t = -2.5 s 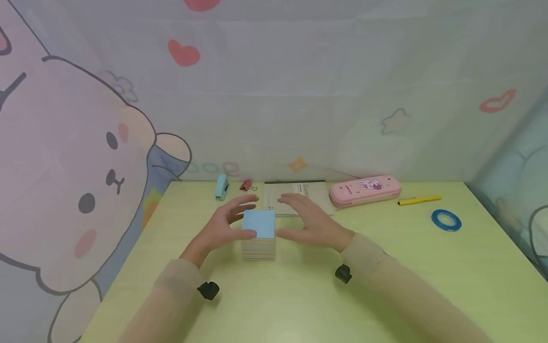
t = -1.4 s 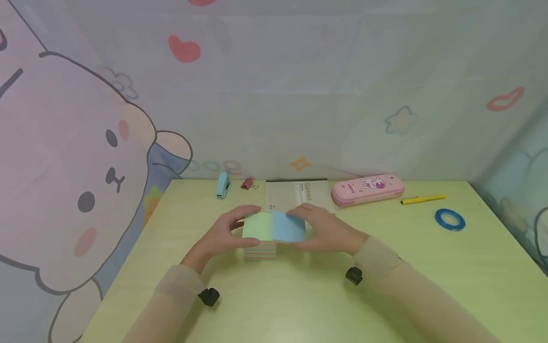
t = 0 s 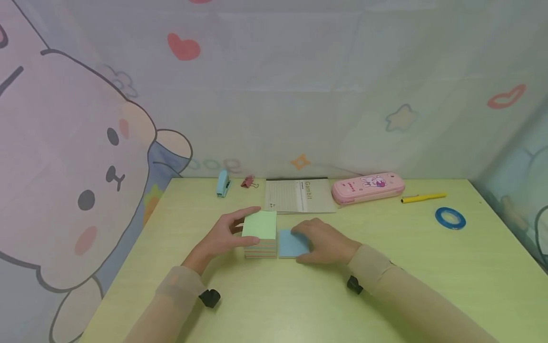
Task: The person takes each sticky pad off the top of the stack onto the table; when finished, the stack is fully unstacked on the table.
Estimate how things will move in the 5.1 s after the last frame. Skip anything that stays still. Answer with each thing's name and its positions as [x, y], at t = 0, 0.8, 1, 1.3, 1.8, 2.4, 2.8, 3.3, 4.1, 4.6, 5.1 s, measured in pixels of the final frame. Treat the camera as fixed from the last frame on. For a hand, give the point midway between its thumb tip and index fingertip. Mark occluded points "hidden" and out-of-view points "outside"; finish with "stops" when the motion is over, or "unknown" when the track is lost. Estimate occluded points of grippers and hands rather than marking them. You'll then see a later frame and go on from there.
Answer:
green sticky pad: [259, 225] [259, 225] [259, 225] [259, 224] [282, 225] [323, 240] stops
right hand: [291, 241] [271, 222] [259, 221] [256, 224] [276, 222] [315, 237] [315, 239] [315, 239] [304, 232] [259, 225] [259, 226]

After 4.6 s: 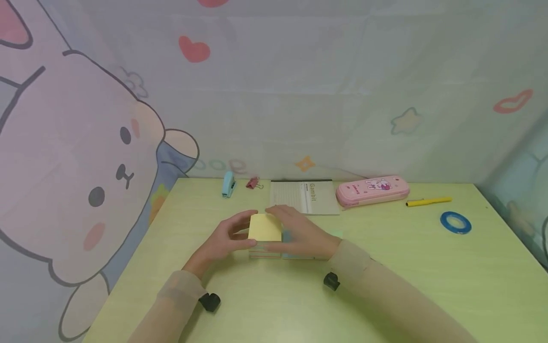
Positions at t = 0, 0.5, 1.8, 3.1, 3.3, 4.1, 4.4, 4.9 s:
yellow sticky pad: [265, 228] [265, 228] [360, 240] [361, 246] stops
right hand: [265, 225] [264, 226] [349, 236] [352, 241] [351, 241] [326, 224] [287, 223] [260, 227]

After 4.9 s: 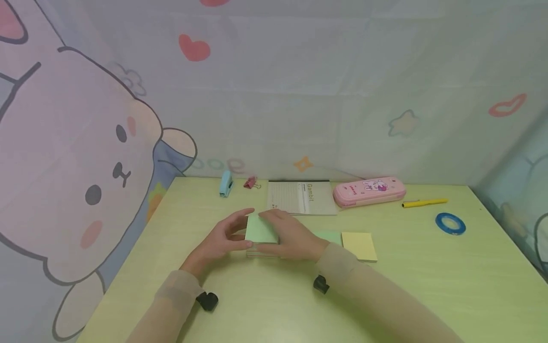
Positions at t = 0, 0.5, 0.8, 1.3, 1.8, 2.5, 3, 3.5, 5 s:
green sticky pad: [262, 228] [289, 233] [331, 235] [384, 239] [391, 247] stops
yellow sticky pad: hidden [262, 232] [262, 232] [262, 232] [262, 232] [262, 232] [262, 232] [261, 231] [268, 281]
right hand: [257, 227] [282, 229] [322, 232] [370, 235] [378, 241] [356, 225] [287, 224] [265, 228] [276, 279]

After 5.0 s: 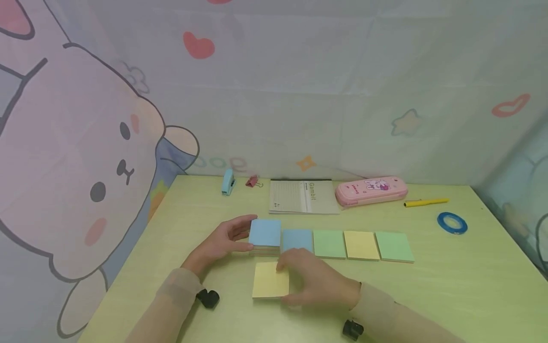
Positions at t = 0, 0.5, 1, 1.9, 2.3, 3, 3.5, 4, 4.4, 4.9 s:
blue sticky pad: [265, 232] [265, 232] [265, 232] [265, 232] [265, 232] [265, 232] [284, 236] [303, 268] [305, 281] [300, 276]
right hand: [279, 277] [284, 283] [278, 274] [276, 269] [274, 240] [268, 230] [286, 236] [305, 268] [308, 279] [302, 275]

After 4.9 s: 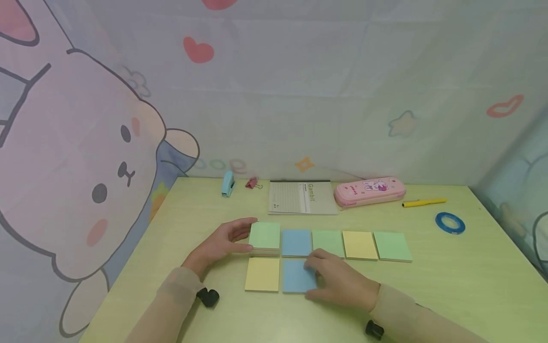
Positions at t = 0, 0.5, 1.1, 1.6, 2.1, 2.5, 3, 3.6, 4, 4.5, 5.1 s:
green sticky pad: [265, 235] [265, 235] [265, 235] [265, 235] [265, 235] [284, 239] [338, 260] [338, 277] [335, 277] [334, 277] [331, 278]
right hand: [301, 275] [300, 276] [289, 249] [268, 228] [264, 233] [283, 237] [332, 256] [334, 280] [332, 279] [330, 280] [308, 245]

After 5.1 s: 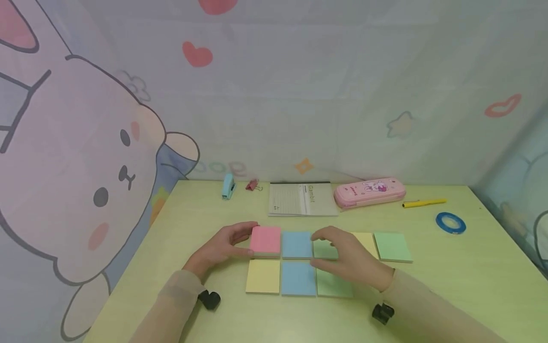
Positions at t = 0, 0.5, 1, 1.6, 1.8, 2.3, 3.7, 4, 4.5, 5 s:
pink sticky pad: [265, 240] [265, 240] [265, 239] [269, 235] [282, 236] [351, 252] [374, 281] [367, 287] stops
right hand: [308, 247] [268, 232] [261, 236] [265, 232] [278, 233] [340, 250] [358, 276] [355, 269] [314, 232] [272, 227]

